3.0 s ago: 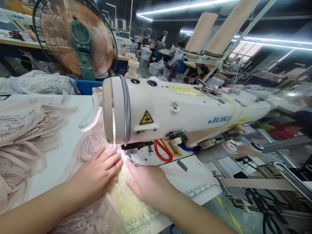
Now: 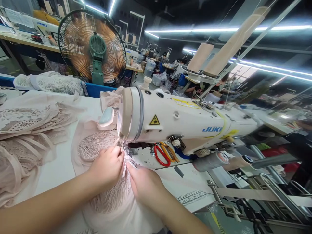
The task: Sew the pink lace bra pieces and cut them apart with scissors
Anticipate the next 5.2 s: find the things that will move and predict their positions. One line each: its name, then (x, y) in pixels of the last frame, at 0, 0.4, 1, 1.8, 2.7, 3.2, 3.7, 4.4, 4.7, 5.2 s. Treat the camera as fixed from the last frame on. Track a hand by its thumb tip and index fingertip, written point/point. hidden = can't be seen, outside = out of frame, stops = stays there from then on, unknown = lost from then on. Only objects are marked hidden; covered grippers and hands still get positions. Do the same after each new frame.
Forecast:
pink lace bra piece: (106, 175) (107, 175) (107, 174) (111, 173) (110, 164) (110, 171) (110, 169) (111, 158) (110, 155) (108, 150)
left hand: (122, 161)/(120, 162) (122, 161)/(120, 161) (122, 158)/(119, 159) (106, 208)/(117, 165) (99, 162)/(105, 141) (102, 148)/(107, 139) (106, 135)/(112, 129) (124, 219)/(132, 201) (119, 209)/(129, 196) (115, 185)/(126, 180)
right hand: (135, 180)/(126, 163) (135, 179)/(127, 161) (135, 178)/(127, 161) (132, 177)/(127, 167) (130, 175)/(128, 156) (126, 176)/(126, 158) (125, 176)/(127, 157) (153, 209)/(142, 205) (153, 201)/(143, 199) (148, 186)/(140, 184)

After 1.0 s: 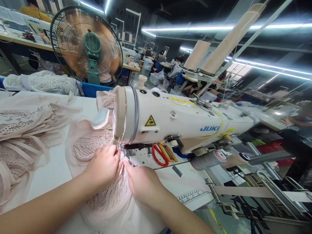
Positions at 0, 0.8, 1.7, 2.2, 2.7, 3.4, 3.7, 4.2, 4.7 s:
pink lace bra piece: (105, 175) (109, 175) (107, 166) (107, 173) (108, 171) (108, 160) (108, 157) (104, 152) (103, 150)
left hand: (120, 160)/(116, 160) (103, 212)/(114, 166) (96, 165)/(102, 143) (99, 149)/(103, 140) (102, 136)/(109, 130) (121, 223)/(130, 204) (116, 212)/(126, 199) (112, 188)/(124, 182) (110, 170)/(120, 171)
right hand: (132, 179)/(124, 163) (129, 179)/(124, 168) (127, 177)/(125, 158) (123, 178)/(124, 160) (123, 178)/(124, 159) (151, 211)/(140, 207) (151, 202)/(141, 201) (146, 187)/(138, 186) (143, 178)/(131, 171)

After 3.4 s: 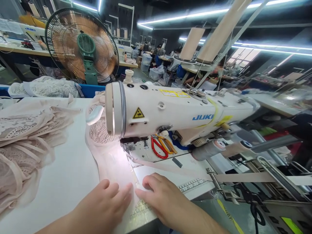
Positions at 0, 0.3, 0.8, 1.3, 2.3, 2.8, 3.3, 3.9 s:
pink lace bra piece: (110, 156) (109, 153) (105, 149) (104, 147) (97, 125) (105, 116) (112, 110) (112, 110)
left hand: (123, 211)/(131, 194) (118, 202)/(127, 190) (113, 181)/(124, 175) (110, 165)/(121, 166) (104, 144)/(113, 146) unknown
right hand: (151, 200)/(141, 197) (151, 192)/(141, 192) (145, 178)/(138, 178) (142, 171)/(131, 164) (139, 184)/(127, 163) (136, 177)/(129, 172) (134, 180)/(130, 176) (133, 182)/(129, 178)

